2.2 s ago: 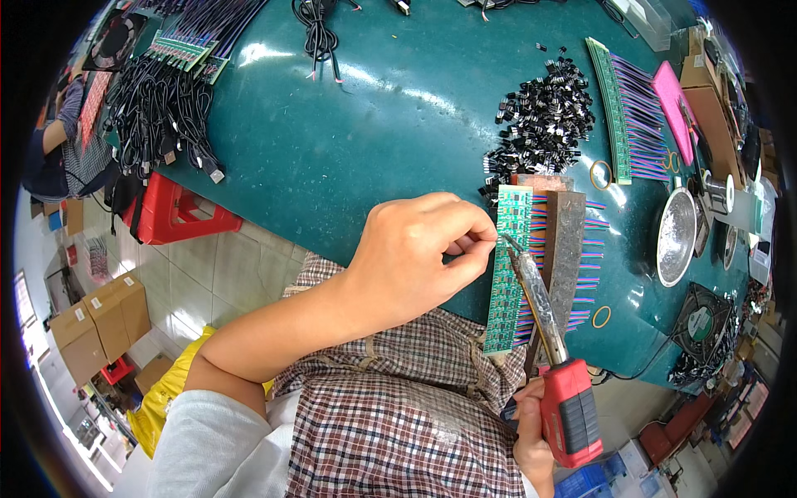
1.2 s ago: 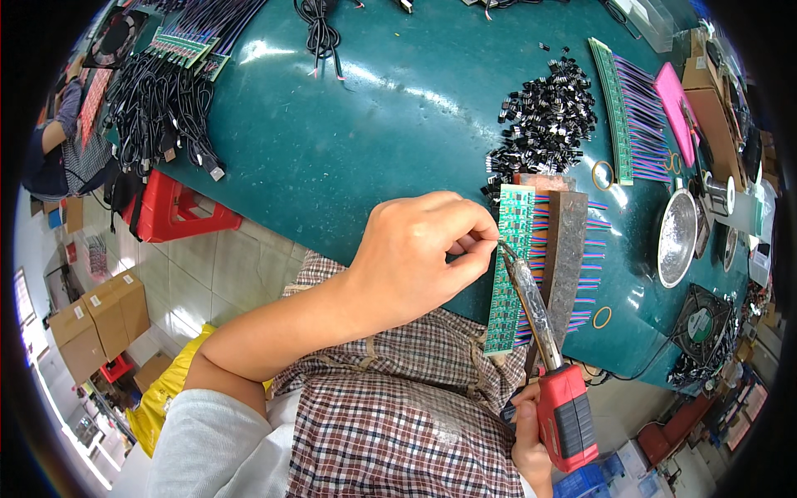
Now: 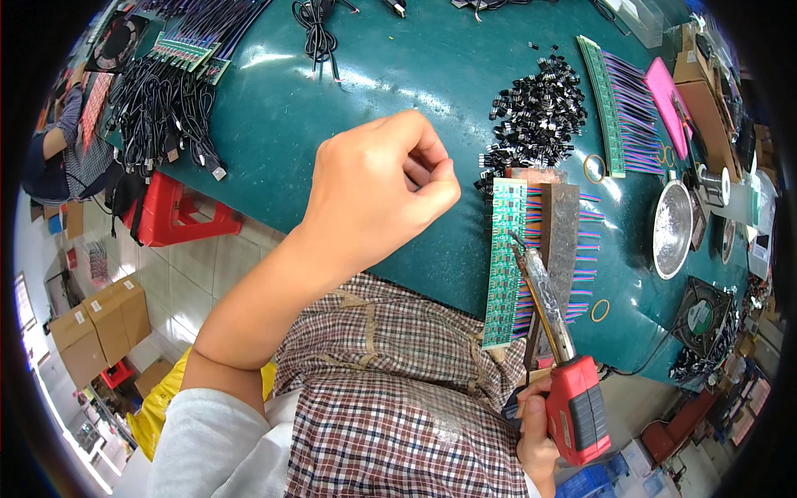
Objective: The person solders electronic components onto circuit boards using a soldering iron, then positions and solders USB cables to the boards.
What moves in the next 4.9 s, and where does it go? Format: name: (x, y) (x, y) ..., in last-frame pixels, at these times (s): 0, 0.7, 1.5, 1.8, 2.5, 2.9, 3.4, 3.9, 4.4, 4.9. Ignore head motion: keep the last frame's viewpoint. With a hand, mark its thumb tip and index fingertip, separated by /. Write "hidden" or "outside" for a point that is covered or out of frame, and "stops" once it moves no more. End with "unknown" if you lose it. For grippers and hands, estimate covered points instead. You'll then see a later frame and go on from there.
red soldering gun: (574, 376) (572, 379) (560, 377) (561, 382) (562, 382) (560, 381) (557, 382) (560, 387) (564, 386) (572, 383)
left hand: (437, 169)/(432, 163) (483, 252)/(485, 242) unknown
right hand: (529, 397)/(538, 383) (516, 404)/(524, 399) (505, 404)/(519, 394) (507, 405)/(521, 396) (506, 404)/(522, 394) (505, 405)/(519, 396) (506, 404)/(519, 396) (507, 407)/(520, 400) (508, 407)/(522, 399) (514, 404)/(528, 398)

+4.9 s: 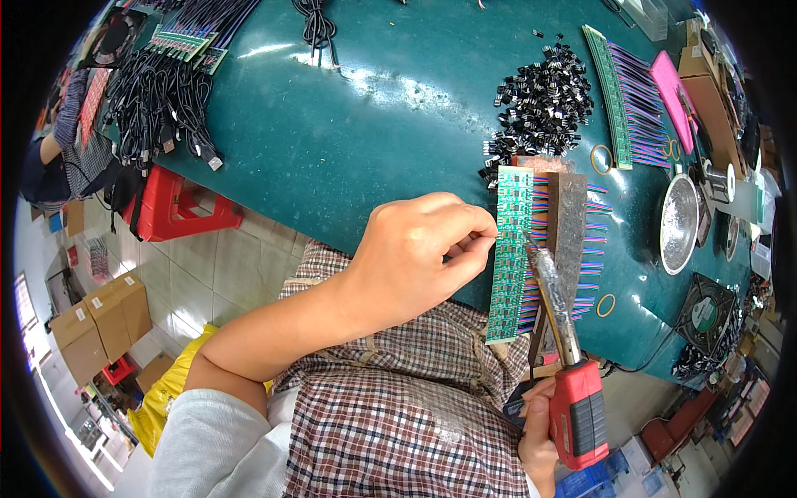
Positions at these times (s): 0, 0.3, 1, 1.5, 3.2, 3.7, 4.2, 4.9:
red soldering gun: (577, 380) (661, 397) (684, 351) (676, 371) (561, 382) (558, 383) (557, 384) (570, 390)
left hand: (478, 239)/(486, 231) (477, 243)/(484, 233) (454, 153)/(461, 141) (446, 148)/(446, 144) unknown
right hand: (517, 401)/(531, 395) (614, 393)/(623, 383) (651, 356)/(658, 348) (635, 380)/(649, 367) (507, 404)/(520, 396) (507, 406)/(519, 397) (506, 406)/(520, 399) (517, 407)/(527, 400)

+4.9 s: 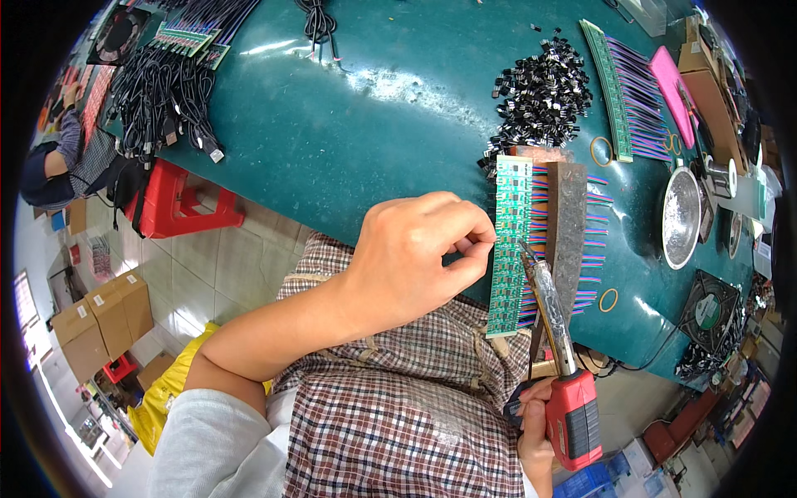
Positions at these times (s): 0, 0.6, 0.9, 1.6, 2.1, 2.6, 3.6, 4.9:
left hand: (473, 244)/(481, 236) (484, 136)/(486, 129) (461, 132)/(463, 119) (467, 250)/(480, 241) (474, 255)/(483, 245) unknown

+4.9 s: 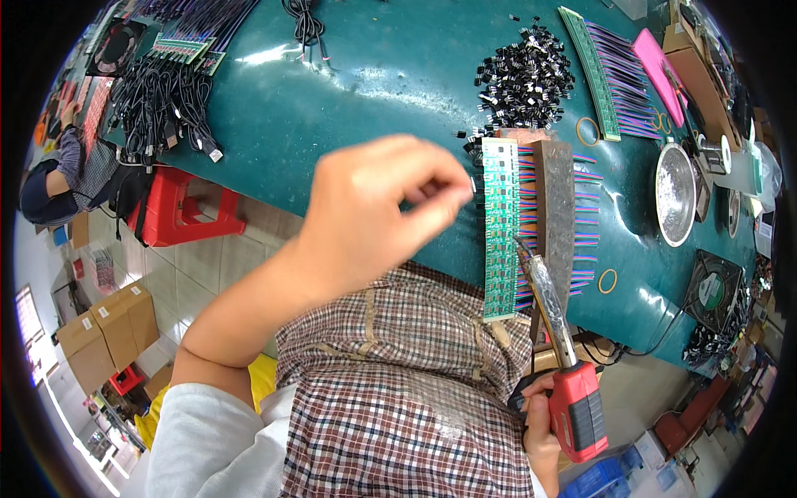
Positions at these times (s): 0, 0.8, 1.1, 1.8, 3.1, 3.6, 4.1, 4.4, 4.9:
left hand: (451, 188)/(455, 178) (470, 252)/(474, 243) unknown

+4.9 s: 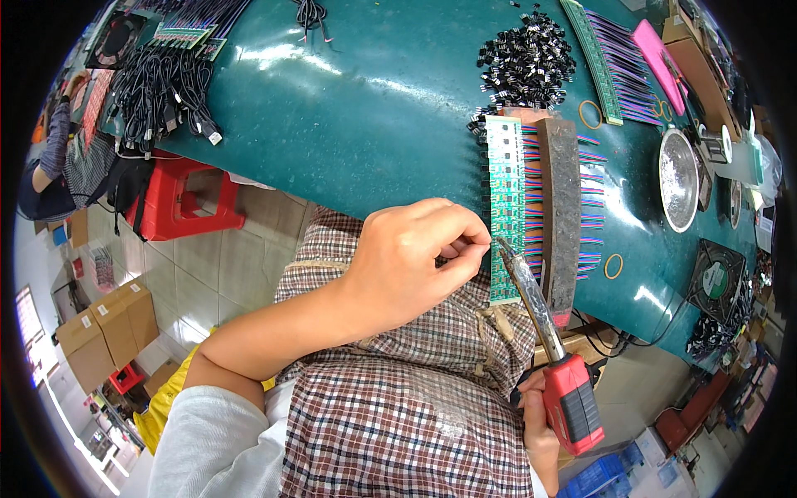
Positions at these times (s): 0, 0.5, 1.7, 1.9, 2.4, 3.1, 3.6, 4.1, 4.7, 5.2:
red soldering gun: (567, 372) (568, 374) (569, 375) (566, 373) (571, 373) (576, 371) (572, 363) (570, 356) (566, 357) (585, 363)
left hand: (474, 248)/(478, 238) (474, 247)/(478, 238) (474, 245)/(479, 237) (475, 246)/(478, 236) (474, 245)/(480, 236) (474, 246)/(480, 236) (473, 227)/(474, 216) (473, 219)/(473, 209) (445, 162)/(447, 152) (462, 90)/(461, 80)
right hand: (515, 395)/(526, 388) (516, 397)/(526, 389) (516, 398)/(528, 391) (515, 398)/(527, 391) (519, 395)/(532, 387) (524, 390)/(534, 385) (516, 385)/(531, 373) (518, 379)/(529, 371) (514, 382)/(527, 373) (529, 380)/(536, 378)

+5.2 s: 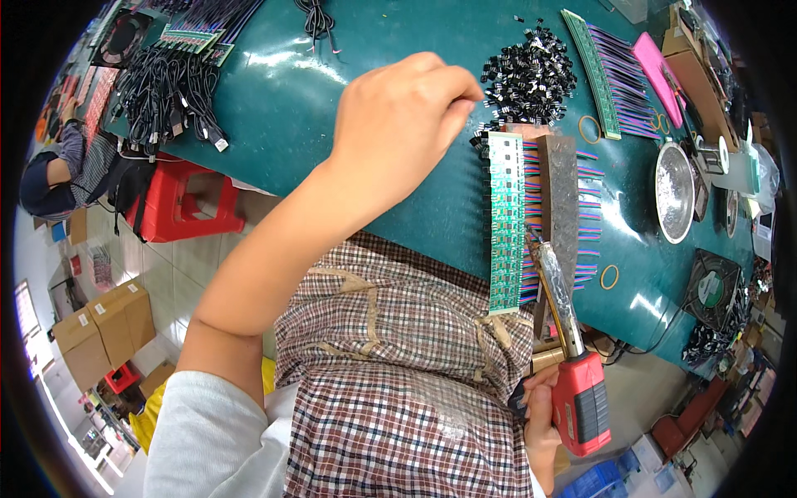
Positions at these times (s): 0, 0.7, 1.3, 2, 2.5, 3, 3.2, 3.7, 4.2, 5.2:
red soldering gun: (580, 371) (582, 372) (583, 386) (568, 390) (563, 391) stops
left hand: (466, 105)/(466, 94) (433, 111)/(438, 97) (446, 213)/(455, 199) (478, 270)/(485, 259) stops
right hand: (526, 387)/(533, 385) (529, 388)/(534, 387) (530, 402)/(537, 396) (520, 409)/(528, 405) (514, 412)/(521, 407) (510, 409)/(521, 404) (509, 409)/(520, 403) (509, 411)/(525, 404) stops

